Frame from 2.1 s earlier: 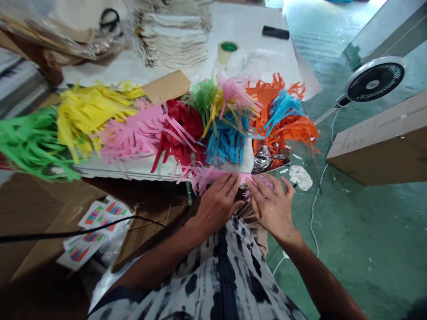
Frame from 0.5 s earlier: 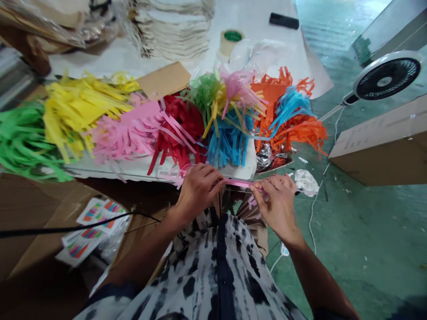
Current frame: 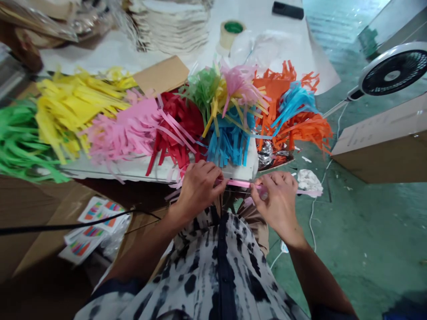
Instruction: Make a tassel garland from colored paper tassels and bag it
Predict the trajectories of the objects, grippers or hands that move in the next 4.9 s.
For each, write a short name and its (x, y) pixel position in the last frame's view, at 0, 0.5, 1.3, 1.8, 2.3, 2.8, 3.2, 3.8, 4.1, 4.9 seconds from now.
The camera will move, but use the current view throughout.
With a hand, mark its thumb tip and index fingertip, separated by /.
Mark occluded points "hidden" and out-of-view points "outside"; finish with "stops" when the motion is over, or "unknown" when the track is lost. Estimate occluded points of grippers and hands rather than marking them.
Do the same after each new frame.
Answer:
pink paper tassel: (238, 183) (230, 183) (242, 183) (239, 182) (234, 187) (222, 223) (227, 231) (202, 194) (193, 178) (170, 175)
left hand: (227, 179)/(220, 180) (203, 184)/(214, 183) (236, 183)/(232, 182) (229, 178)/(230, 174) (227, 195)/(234, 191) (236, 211)/(238, 204) (239, 218)/(235, 214) (207, 173)/(204, 173) (200, 166)/(196, 165) (174, 153)/(175, 153)
right hand: (254, 184)/(256, 184) (263, 196)/(252, 187) (252, 184)/(253, 186) (252, 184)/(254, 185) (245, 195)/(237, 187) (249, 206)/(243, 204) (240, 206)/(239, 209) (214, 91)/(215, 102) (217, 38)/(217, 46) (197, 32)/(198, 37)

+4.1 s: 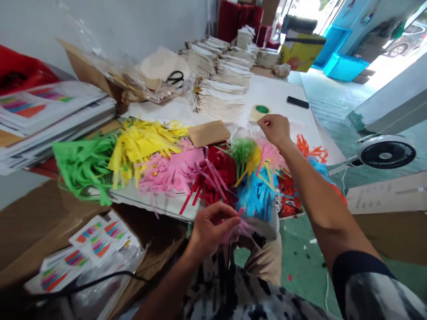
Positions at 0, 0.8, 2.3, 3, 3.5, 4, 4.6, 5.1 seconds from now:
pink paper tassel: (235, 229) (221, 224) (226, 194) (238, 232) (240, 239) (242, 241) (251, 239) (272, 235)
left hand: (244, 220)/(237, 216) (228, 205)/(224, 203) (229, 161)/(227, 158) (255, 230)/(249, 225) (264, 241)/(260, 238) (267, 244)/(262, 242) (281, 251)/(272, 241) (275, 244)/(267, 252)
right hand: (259, 122)/(257, 124) (252, 123)/(250, 123) (262, 186)/(264, 184) (266, 229)/(267, 230) (267, 241)/(267, 235) (268, 245)/(267, 240) (276, 242)/(275, 241) (292, 230)/(283, 227)

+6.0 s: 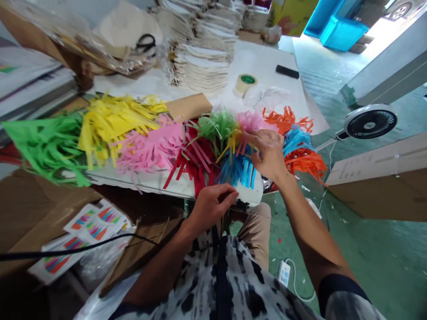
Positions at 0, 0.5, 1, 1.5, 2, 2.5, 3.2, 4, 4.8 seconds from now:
red paper tassel: hidden hidden hidden hidden hidden hidden (192, 148) (187, 145) (229, 190)
left hand: (236, 193)/(236, 198) (208, 156)/(202, 152) (168, 150)/(174, 147) (189, 154)/(195, 149) (170, 153)/(180, 152) (177, 155)/(186, 144) (188, 148)/(188, 139) (183, 141)/(182, 140) (204, 166)/(192, 147)
right hand: (254, 153)/(243, 135) (222, 182)/(210, 180) unknown

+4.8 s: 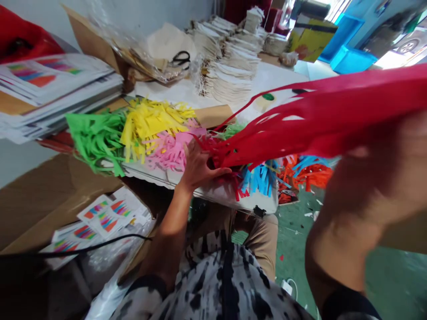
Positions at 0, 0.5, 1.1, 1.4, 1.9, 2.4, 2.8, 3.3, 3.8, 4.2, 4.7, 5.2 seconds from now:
red paper tassel: (264, 192) (321, 246) (321, 279) (297, 292) (282, 219) (274, 206) (275, 205) (273, 204) (279, 206) (284, 209) (270, 202) (276, 210)
left hand: (229, 170)/(219, 151) (246, 207)/(252, 206) (329, 313)/(320, 307) (309, 275)/(293, 264) (283, 217)/(290, 192) (272, 217)/(276, 212) (264, 209)/(263, 210) (263, 198)/(257, 200) (272, 204)/(282, 195) (276, 227)/(283, 217) (251, 195)/(247, 199) (269, 222)/(277, 216)

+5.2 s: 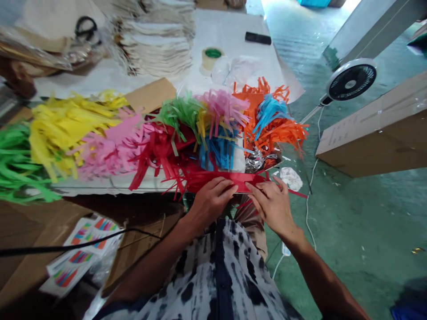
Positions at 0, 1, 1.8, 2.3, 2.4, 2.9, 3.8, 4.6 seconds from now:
red paper tassel: (239, 181) (235, 181) (243, 180) (229, 179) (227, 180) (243, 179) (236, 182) (238, 182)
left hand: (233, 195)/(239, 187) (223, 179)/(219, 182) (233, 187)/(240, 182) (197, 179)/(208, 182) (197, 178)/(209, 179) (239, 185)/(240, 182) (225, 178)/(219, 180) (221, 183)/(228, 181)
right hand: (252, 194)/(247, 186) (250, 183)/(252, 184) (251, 179)/(255, 175) (256, 193)/(249, 184) (254, 191)/(249, 183) (250, 181)/(247, 182) (249, 183)/(251, 185) (255, 191)/(249, 186)

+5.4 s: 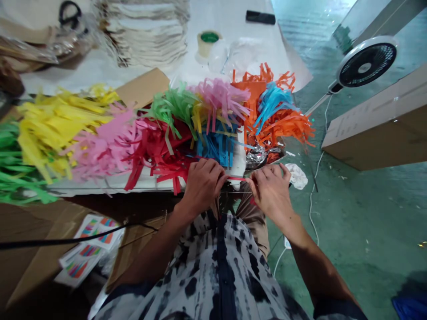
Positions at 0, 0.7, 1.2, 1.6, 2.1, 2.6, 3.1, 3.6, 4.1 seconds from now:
red paper tassel: (236, 179) (238, 187) (224, 212) (221, 213) (194, 191) (187, 181) (178, 196) (191, 206) (201, 212)
left hand: (228, 176)/(222, 176) (230, 197)/(238, 188) (241, 196)/(243, 184) (229, 191)/(226, 190) (198, 168)/(196, 171) (187, 163)/(190, 165) (179, 174)/(183, 175) (210, 198)/(211, 200) (216, 206)/(220, 207)
right hand: (248, 178)/(252, 181) (243, 192)/(240, 181) (254, 191)/(247, 188) (233, 176)/(229, 177) (201, 78)/(205, 89) (204, 89)/(201, 87) (188, 127)/(184, 131) (218, 192)/(213, 192) (228, 203)/(225, 209)

